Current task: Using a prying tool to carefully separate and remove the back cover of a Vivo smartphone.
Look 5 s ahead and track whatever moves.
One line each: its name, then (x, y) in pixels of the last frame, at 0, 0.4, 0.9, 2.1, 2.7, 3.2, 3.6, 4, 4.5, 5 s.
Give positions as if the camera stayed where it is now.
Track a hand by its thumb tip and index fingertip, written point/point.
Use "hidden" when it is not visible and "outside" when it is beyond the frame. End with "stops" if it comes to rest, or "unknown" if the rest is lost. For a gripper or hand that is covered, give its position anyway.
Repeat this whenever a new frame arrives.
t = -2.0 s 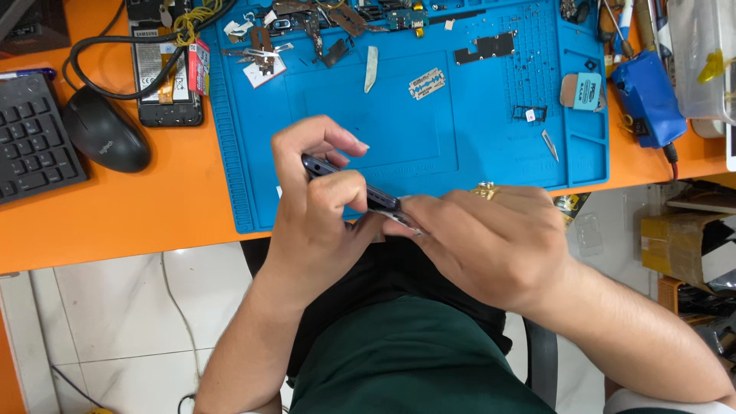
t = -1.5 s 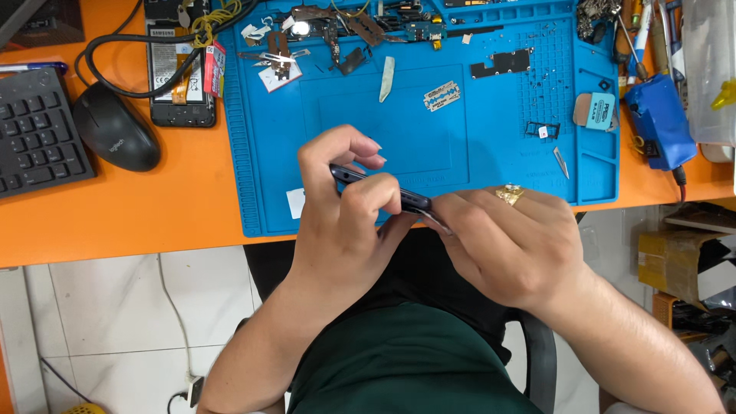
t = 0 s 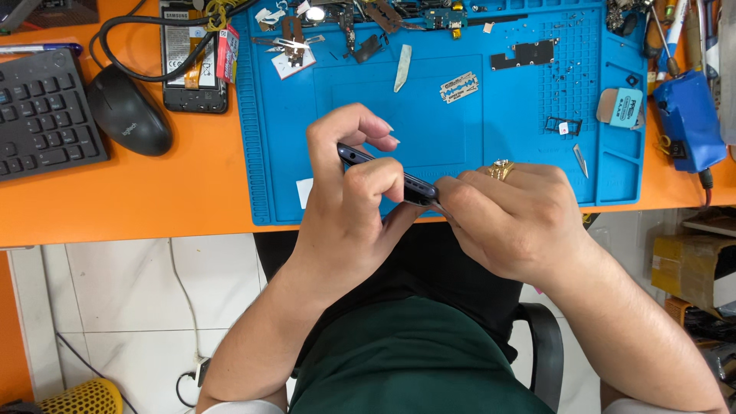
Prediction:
Vivo smartphone body: (388, 175) (389, 165) (388, 164) (387, 167) (415, 111) (402, 135) (395, 152) (379, 187) (368, 208) (371, 199)
dark phone back cover: (392, 189) (391, 180) (390, 182) (389, 186) (408, 138) (398, 159) (393, 176) (381, 217) (365, 259) (369, 246)
left hand: (423, 191)/(397, 186) (434, 192)/(397, 182) (430, 200)/(395, 187) (395, 209)/(404, 189) (426, 146)/(434, 125) (409, 179)/(420, 155) (404, 196)/(405, 172) (414, 259)/(378, 213) (387, 274)/(369, 263) (380, 264)/(379, 242)
right hand: (450, 192)/(449, 201) (440, 193)/(450, 202) (445, 194)/(436, 197) (427, 203)/(446, 212) (447, 170)/(439, 162) (437, 193)/(440, 195) (423, 200)/(419, 188) (421, 201)/(421, 212) (405, 220)/(421, 216) (405, 219)/(424, 215)

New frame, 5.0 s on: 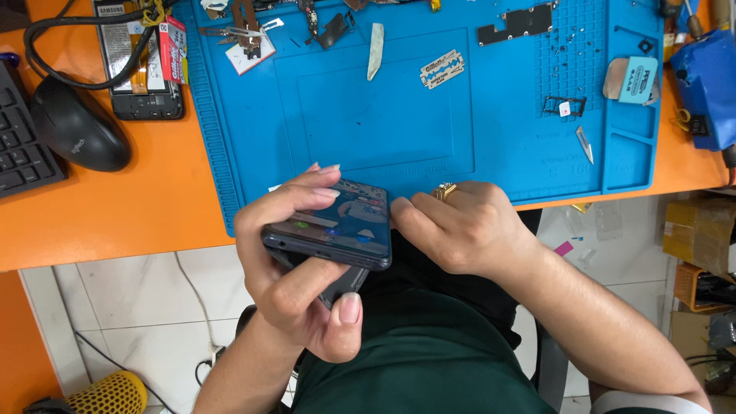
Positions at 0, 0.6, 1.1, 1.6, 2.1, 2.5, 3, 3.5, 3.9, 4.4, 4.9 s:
Vivo smartphone body: (333, 224) (335, 219) (334, 215) (337, 219) (302, 189) (304, 161) (280, 166) (292, 172) (301, 164) (286, 146) (287, 143)
dark phone back cover: (333, 279) (333, 275) (330, 270) (332, 272) (310, 223) (300, 177) (272, 179) (281, 178) (298, 169) (284, 154) (285, 153)
thin triangular prying pick: hidden hidden hidden hidden hidden (434, 199) (432, 211) (406, 206) (405, 190) stops
left hand: (345, 303)/(348, 271) (342, 296)/(350, 263) (335, 292)/(350, 252) (337, 297)/(354, 256) (389, 237)/(302, 210) (371, 182)/(279, 166) (334, 172)/(238, 161) (274, 168)/(211, 166) (306, 166)/(289, 165) (351, 167)/(313, 165) (350, 161)/(311, 166)
right hand: (387, 225)/(409, 219) (393, 217)/(407, 216) (392, 216)/(415, 219) (389, 219)/(411, 216) (395, 218)/(416, 217) (429, 220)/(444, 218) (432, 214)/(438, 220) (401, 210)/(401, 212) (386, 194)/(382, 192) (402, 191)/(400, 193) (400, 195)/(408, 200)

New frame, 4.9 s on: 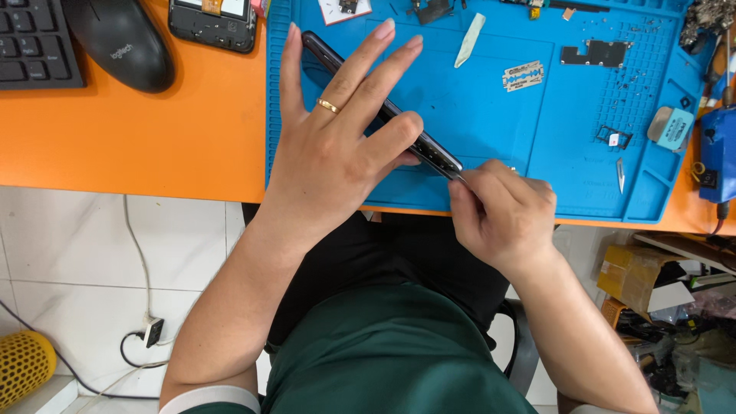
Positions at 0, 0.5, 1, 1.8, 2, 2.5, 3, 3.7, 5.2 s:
Vivo smartphone body: (383, 106) (379, 113) (392, 96) (388, 103) (388, 101) (382, 117) (378, 119) (383, 111) (368, 102)
dark phone back cover: (377, 115) (373, 121) (384, 110) (379, 115) (380, 113) (373, 128) (365, 135) (366, 134) (348, 159)
thin triangular prying pick: (461, 178) (459, 179) (456, 180) (464, 167) (466, 164) (471, 156) stops
left hand: (437, 139)/(408, 134) (434, 139)/(404, 142) (415, 157)/(415, 127) (442, 136)/(406, 138) (442, 143)/(409, 136) (407, 127)/(398, 153) (405, 135)/(388, 160) (397, 114)/(363, 154) (372, 150)/(365, 169)
right hand: (459, 185)/(463, 192) (438, 196)/(461, 214) (458, 189)/(459, 197) (433, 197)/(459, 214) (437, 199)/(460, 213) (473, 189)/(478, 186) (420, 209)/(421, 201) (440, 215)/(421, 200) (422, 128)/(422, 139)

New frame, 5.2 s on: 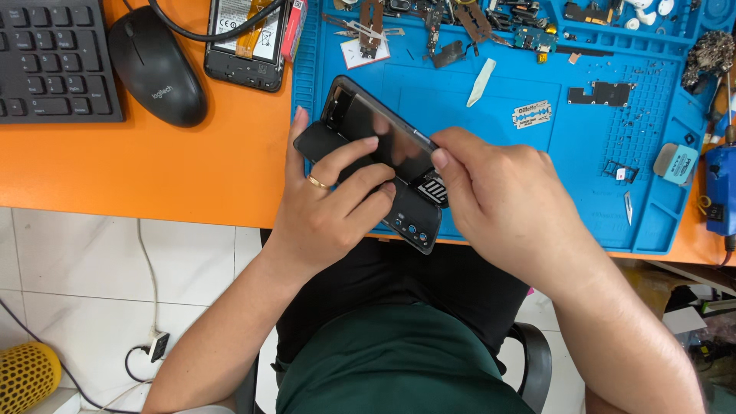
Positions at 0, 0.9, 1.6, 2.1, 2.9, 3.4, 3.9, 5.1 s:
Vivo smartphone body: (389, 136) (367, 143) (425, 173) (432, 154) (438, 141) (445, 144) (448, 142) (433, 144)
dark phone back cover: (368, 189) (361, 197) (409, 202) (422, 189) (428, 174) (435, 181) (439, 177) (420, 181)
thin triangular prying pick: (485, 185) (485, 185) (485, 185) (486, 182) (524, 181) (507, 178) (503, 179) (477, 191)
left hand: (392, 180)/(384, 199) (382, 177)/(371, 211) (431, 201)/(403, 199) (445, 196)/(419, 179) (413, 168)/(431, 183) (421, 179)/(440, 194) (414, 169)/(443, 189) (402, 173)/(427, 183)
right hand: (440, 162)/(439, 170) (408, 182)/(408, 166) (527, 262)/(507, 158) (475, 198)/(501, 171) (520, 187)/(527, 181) (501, 175)/(542, 195) (536, 175)/(528, 189) (473, 197)/(485, 189)

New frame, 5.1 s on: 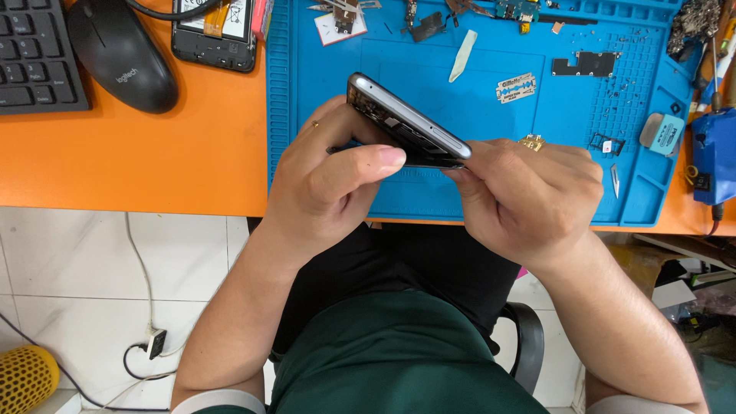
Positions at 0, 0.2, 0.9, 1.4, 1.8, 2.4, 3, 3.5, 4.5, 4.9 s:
Vivo smartphone body: (408, 120) (409, 121) (404, 118) (405, 127) (404, 126) (408, 117) (401, 126) (399, 135) (549, 56) (423, 156)
dark phone back cover: (397, 159) (398, 160) (388, 158) (390, 166) (391, 167) (390, 164) (380, 172) (378, 193) (366, 233) (351, 292)
thin triangular prying pick: (457, 168) (457, 169) (458, 173) (458, 176) (476, 172) hidden hidden hidden (590, 89) (460, 126)
left hand: (379, 152)/(401, 160) (381, 153)/(402, 160) (385, 154)/(396, 161) (384, 165)/(397, 176) (383, 164)/(394, 178) (379, 156)/(400, 168) (377, 166)/(386, 181) (376, 206)/(390, 182) (359, 280)/(353, 292) (342, 306)/(357, 294)
right hand: (452, 174)/(465, 165) (451, 169)/(467, 171) (421, 165)/(403, 166) (459, 186)/(462, 180) (483, 188)/(483, 163) (456, 162)/(461, 178) (442, 160)/(429, 177) (417, 161)/(405, 137) (569, 89)/(561, 85) (448, 139)/(433, 128)

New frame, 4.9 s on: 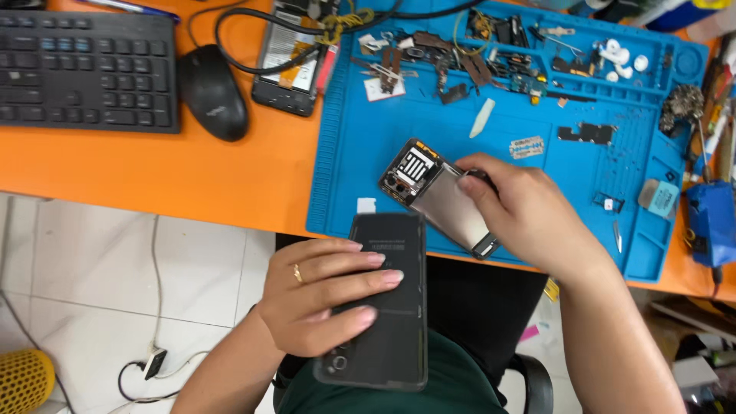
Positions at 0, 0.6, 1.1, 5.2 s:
dark phone back cover: (377, 299) (320, 110) (462, 87) (596, 29)
thin triangular prying pick: (476, 176) (533, 223) (539, 299) hidden
left hand: (369, 309)/(382, 302) (316, 110)/(312, 37) (462, 98)/(501, 47) (391, 302)/(388, 268)
right hand: (465, 185)/(452, 176) (549, 225)/(529, 217) (551, 300)/(535, 287) outside

